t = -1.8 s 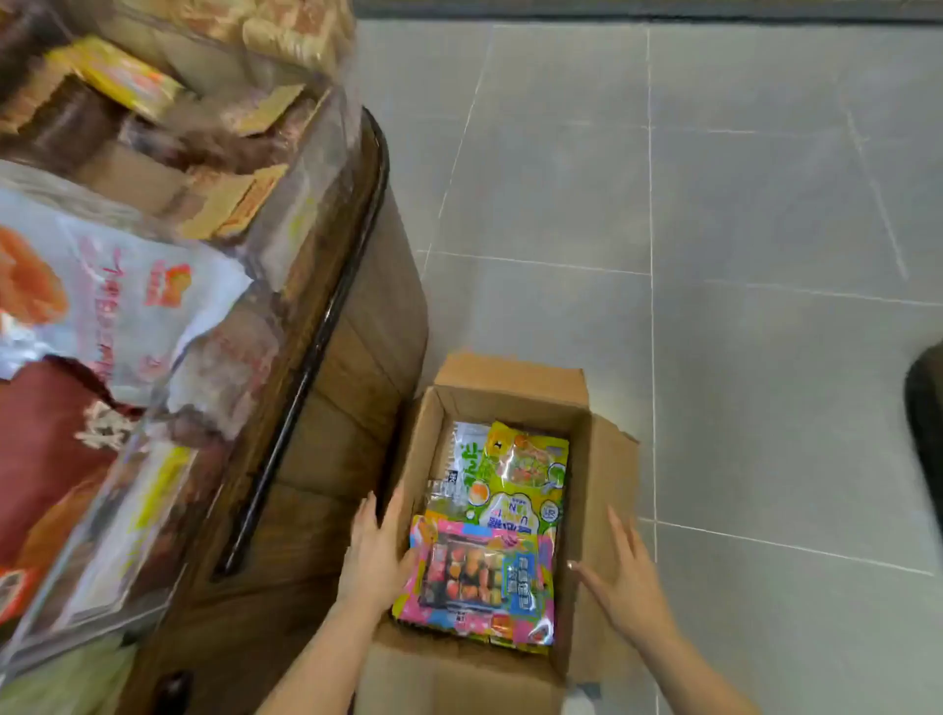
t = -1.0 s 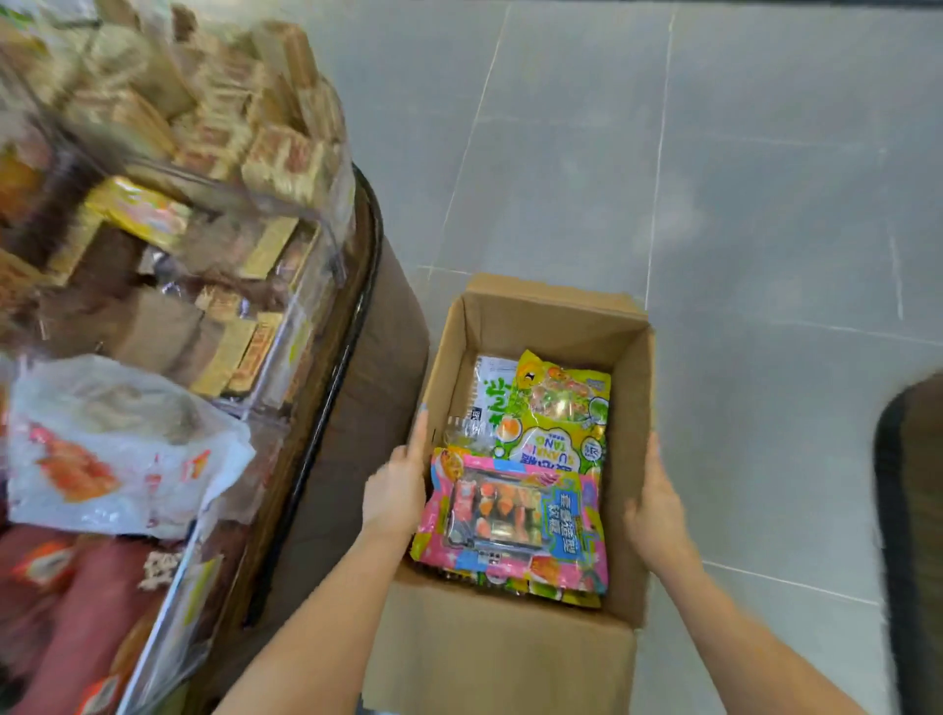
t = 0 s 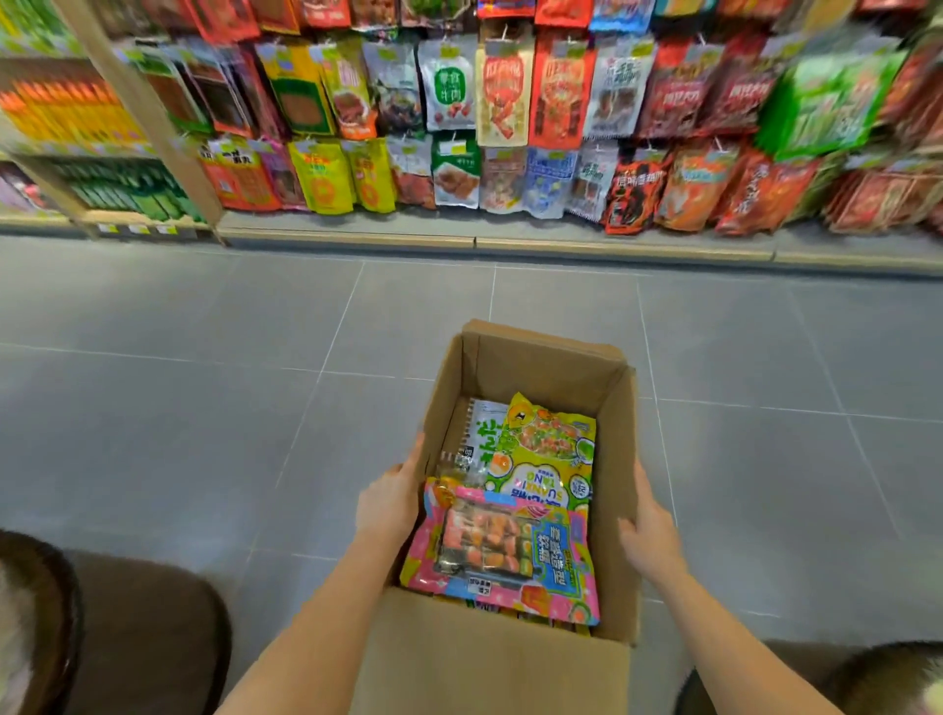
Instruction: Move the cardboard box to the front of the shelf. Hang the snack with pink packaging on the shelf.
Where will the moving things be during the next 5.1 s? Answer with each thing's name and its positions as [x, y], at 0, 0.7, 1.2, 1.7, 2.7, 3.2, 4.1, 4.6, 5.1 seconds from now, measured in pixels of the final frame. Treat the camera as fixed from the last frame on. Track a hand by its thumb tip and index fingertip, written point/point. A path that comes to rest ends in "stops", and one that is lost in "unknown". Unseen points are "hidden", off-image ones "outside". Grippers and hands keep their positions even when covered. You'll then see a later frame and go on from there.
open cardboard box: [519, 494] [702, 279] [736, 254] [713, 284] [695, 291] [702, 308] [702, 308] [702, 308] hidden
pink gummy candy packet: [501, 551] [697, 294] [738, 257] [707, 279] [686, 285] [692, 294] [770, 151] outside outside
yellow-green candy packet: [545, 454] [724, 260] [769, 245] [744, 283] [723, 297] [732, 300] [732, 300] hidden hidden
yellow-green candy packet: hidden hidden hidden [749, 178] [726, 208] [815, 99] [815, 99] [815, 99] hidden
left hand: [418, 479]/[419, 425] [639, 258]/[640, 224] [694, 235]/[688, 214] [680, 281]/[664, 269] [662, 320]/[655, 303] [679, 294]/[663, 293] [767, 154]/[745, 152] outside outside
right hand: [619, 518]/[636, 457] [779, 301]/[792, 267] [802, 264]/[817, 241] [728, 309]/[755, 308] [720, 310]/[711, 307] [708, 288]/[710, 291] [787, 146]/[782, 125] [846, 21]/[846, 17] outside

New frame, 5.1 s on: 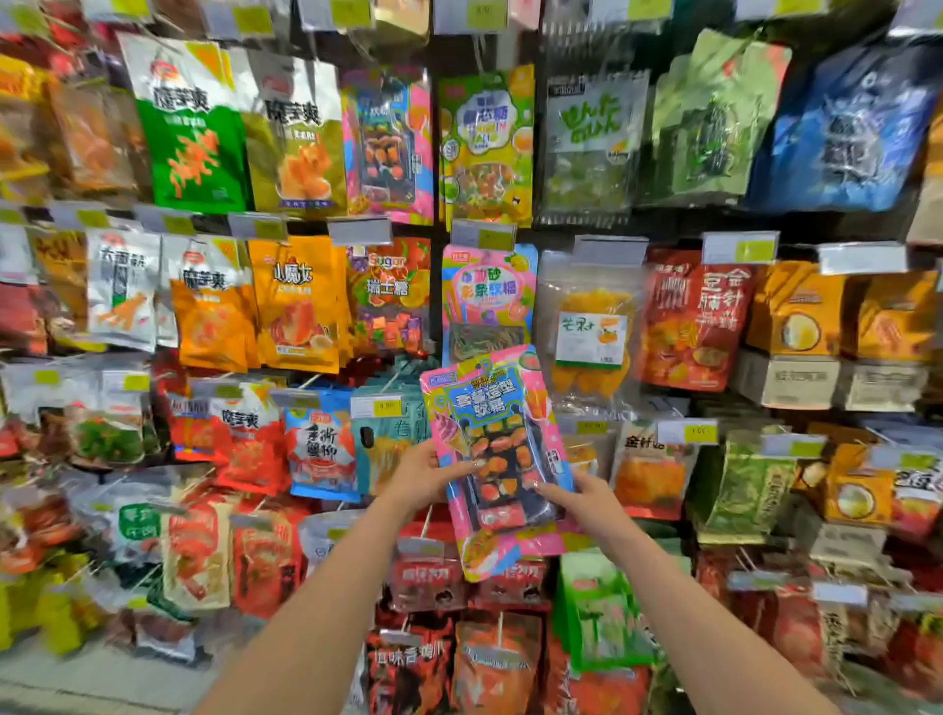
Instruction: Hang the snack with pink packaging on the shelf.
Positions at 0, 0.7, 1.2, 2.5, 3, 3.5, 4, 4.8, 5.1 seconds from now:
pink gummy candy packet: [498, 457] [410, 294] [343, 205] [357, 136] [367, 146] [369, 147] [383, 152] stops
left hand: [477, 470]/[471, 461] [382, 293]/[374, 270] [288, 137]/[301, 139] [327, 61]/outside [336, 82]/[326, 10] [381, 194]/[370, 134] [392, 186]/[378, 140] [443, 372]/[438, 350] [452, 575]/[452, 544]
right hand: [535, 492]/[535, 488] [421, 269]/[450, 203] [351, 174]/[370, 123] [347, 94]/[374, 46] [363, 108]/[389, 65] [382, 174]/[390, 121] [407, 169]/[414, 137] [494, 391]/[496, 349] [525, 570]/[529, 527]

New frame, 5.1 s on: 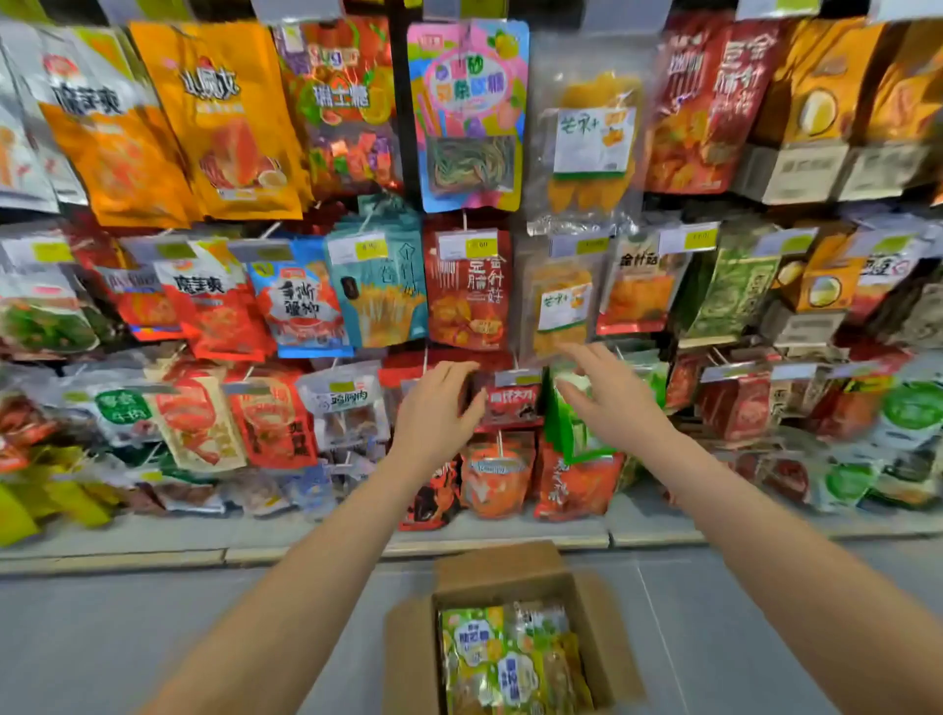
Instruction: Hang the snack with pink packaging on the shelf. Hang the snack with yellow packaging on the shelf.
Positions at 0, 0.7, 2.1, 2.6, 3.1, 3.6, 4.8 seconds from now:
yellow-green candy packet: [523, 683] [523, 683] [528, 511] [538, 384] [457, 207] outside outside
left hand: [483, 391]/[475, 366] [507, 601]/[496, 581] [520, 544]/[500, 541] [523, 400]/[518, 402] [446, 227]/[420, 241] [433, 5]/outside outside
right hand: [557, 375]/[555, 337] [577, 581]/[574, 551] [549, 523]/[552, 517] [550, 406]/[554, 392] [475, 244]/[487, 228] outside outside

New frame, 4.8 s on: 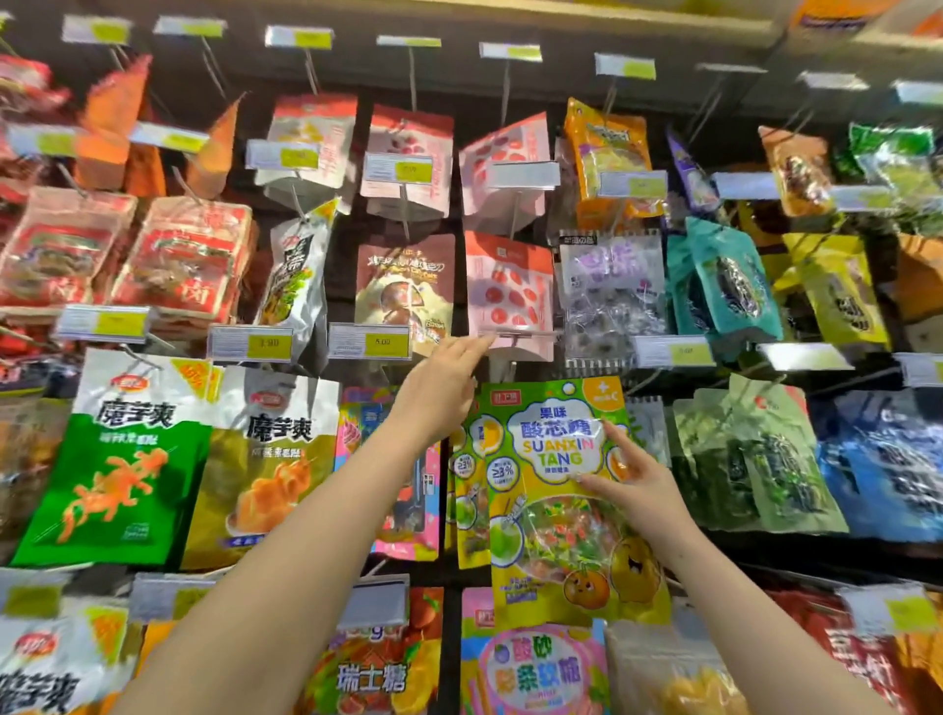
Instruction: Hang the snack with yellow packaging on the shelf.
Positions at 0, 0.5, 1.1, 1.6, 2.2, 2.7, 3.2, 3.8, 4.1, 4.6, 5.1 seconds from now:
yellow-green candy packet: [570, 498] [525, 463] [536, 461] [532, 469] [514, 475] [502, 475] stops
left hand: [467, 378]/[489, 328] [482, 389]/[489, 317] [481, 390]/[486, 359] [493, 391]/[498, 318] [500, 518]/[491, 459] [487, 524]/[479, 467] [615, 598]/[594, 575] unknown
right hand: [574, 477]/[598, 418] [529, 440]/[554, 388] [537, 432]/[559, 386] [533, 442]/[556, 395] [548, 522]/[551, 464] [534, 508]/[534, 469] [703, 651]/[678, 594] unknown

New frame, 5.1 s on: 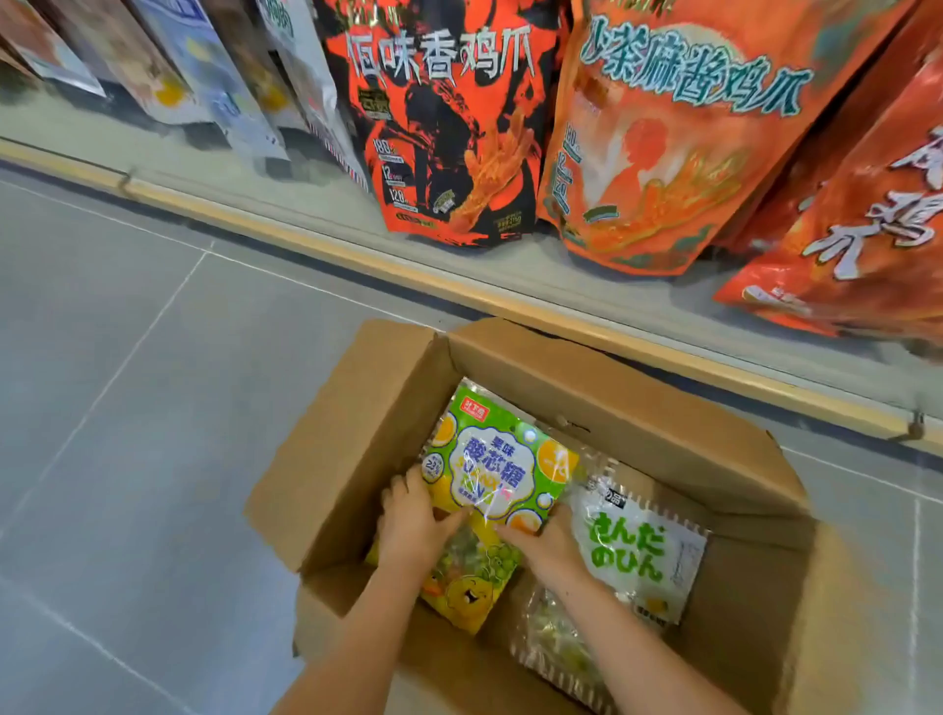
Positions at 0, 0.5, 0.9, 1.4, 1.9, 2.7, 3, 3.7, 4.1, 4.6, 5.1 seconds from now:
yellow-green candy packet: [479, 504] [607, 428] hidden hidden hidden hidden hidden hidden hidden hidden hidden
left hand: [469, 512]/[421, 473] [527, 407]/[428, 354] unknown
right hand: [498, 536]/[528, 506] [722, 481]/[744, 376] unknown

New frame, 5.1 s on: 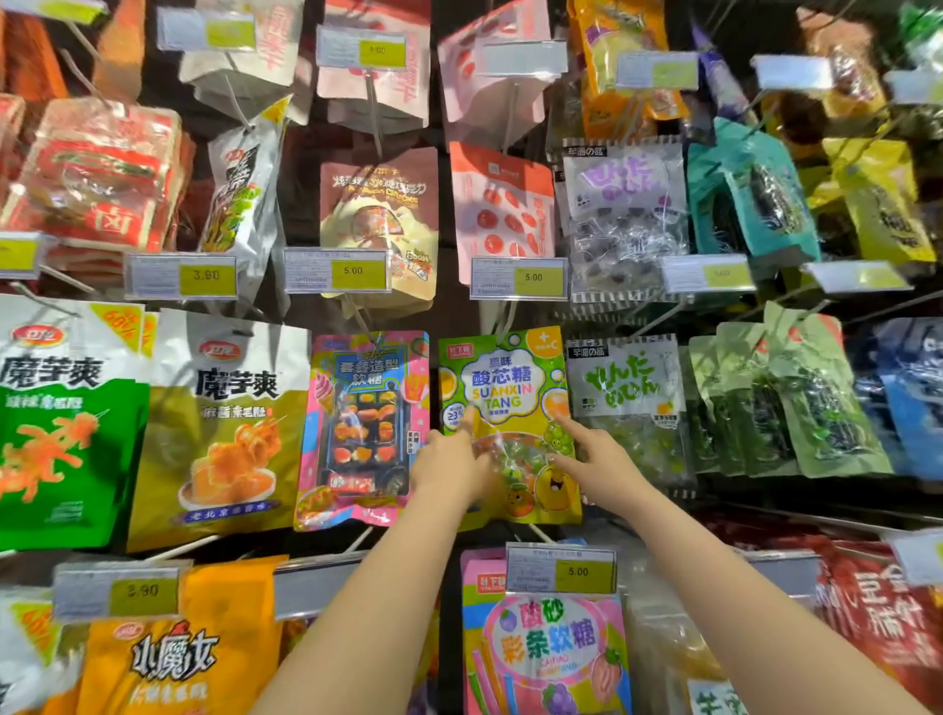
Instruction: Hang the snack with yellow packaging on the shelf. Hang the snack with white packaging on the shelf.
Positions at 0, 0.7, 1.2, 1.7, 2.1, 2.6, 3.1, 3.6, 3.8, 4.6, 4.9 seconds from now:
yellow-green candy packet: [510, 425] [550, 450] stops
left hand: [489, 452]/[470, 404] outside/[890, 684] unknown
right hand: [550, 451]/[550, 402] outside unknown

